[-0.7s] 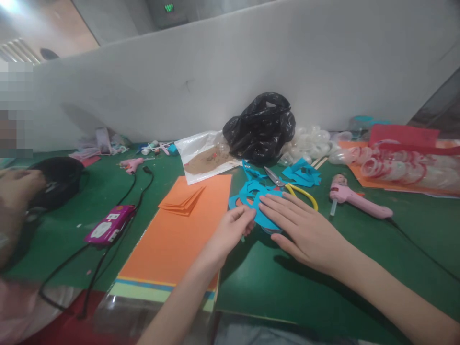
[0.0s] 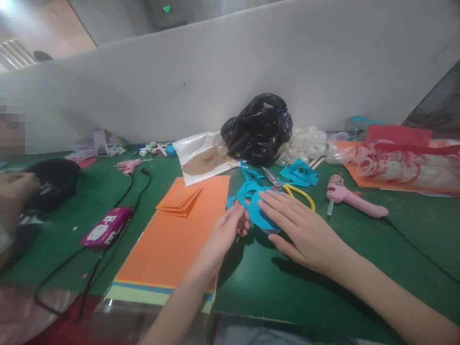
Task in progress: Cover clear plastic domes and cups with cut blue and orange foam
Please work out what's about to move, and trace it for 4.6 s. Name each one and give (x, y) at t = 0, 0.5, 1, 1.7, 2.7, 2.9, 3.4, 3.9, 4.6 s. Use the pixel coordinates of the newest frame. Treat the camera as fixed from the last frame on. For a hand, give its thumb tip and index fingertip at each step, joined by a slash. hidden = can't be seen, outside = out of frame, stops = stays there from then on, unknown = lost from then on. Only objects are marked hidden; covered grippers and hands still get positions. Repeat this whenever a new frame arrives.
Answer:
blue foam piece: (263, 211) (263, 211) (263, 210) (262, 209) (261, 201) (256, 201) (254, 201) (247, 193) (242, 189)
scissors with red and yellow handles: (283, 186) (283, 186) (283, 186) (283, 186) (283, 186) (283, 186) (283, 186) (307, 170) (294, 182)
left hand: (248, 203)/(248, 222) (246, 204)/(247, 222) (242, 205)/(246, 222) (240, 205)/(243, 212) (258, 194)/(253, 190) (255, 194)/(252, 192) (253, 199)/(253, 191) (246, 191)/(244, 181) (241, 187)/(239, 179)
right hand: (269, 233)/(254, 206) (268, 234)/(254, 210) (268, 234)/(256, 207) (266, 236)/(256, 208) (286, 200)/(282, 194) (281, 203)/(285, 198) (286, 194)/(288, 195) (292, 176)/(291, 195) (274, 204)/(293, 182)

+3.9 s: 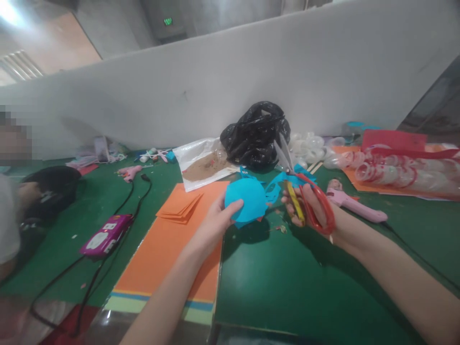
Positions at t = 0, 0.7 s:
scissors with red and yellow handles: (298, 185) (289, 191)
right hand: (290, 183)/(289, 201) (273, 210)/(291, 188)

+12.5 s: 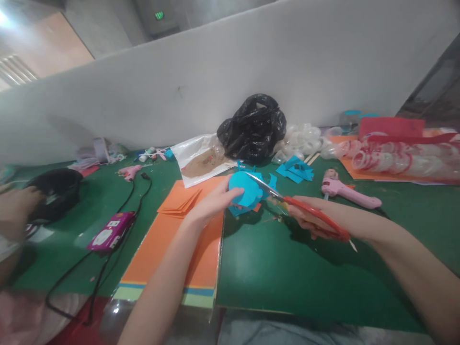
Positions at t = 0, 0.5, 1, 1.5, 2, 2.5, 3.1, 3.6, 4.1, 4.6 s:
right hand: (282, 207)/(291, 218) (285, 216)/(298, 226) unknown

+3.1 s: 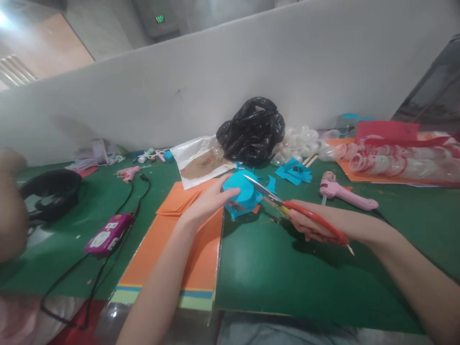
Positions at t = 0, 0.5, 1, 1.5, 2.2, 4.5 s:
right hand: (284, 215)/(290, 225) (283, 205)/(290, 221) (280, 204)/(289, 220) (282, 210)/(295, 222) (281, 212)/(289, 221) (284, 217)/(293, 222)

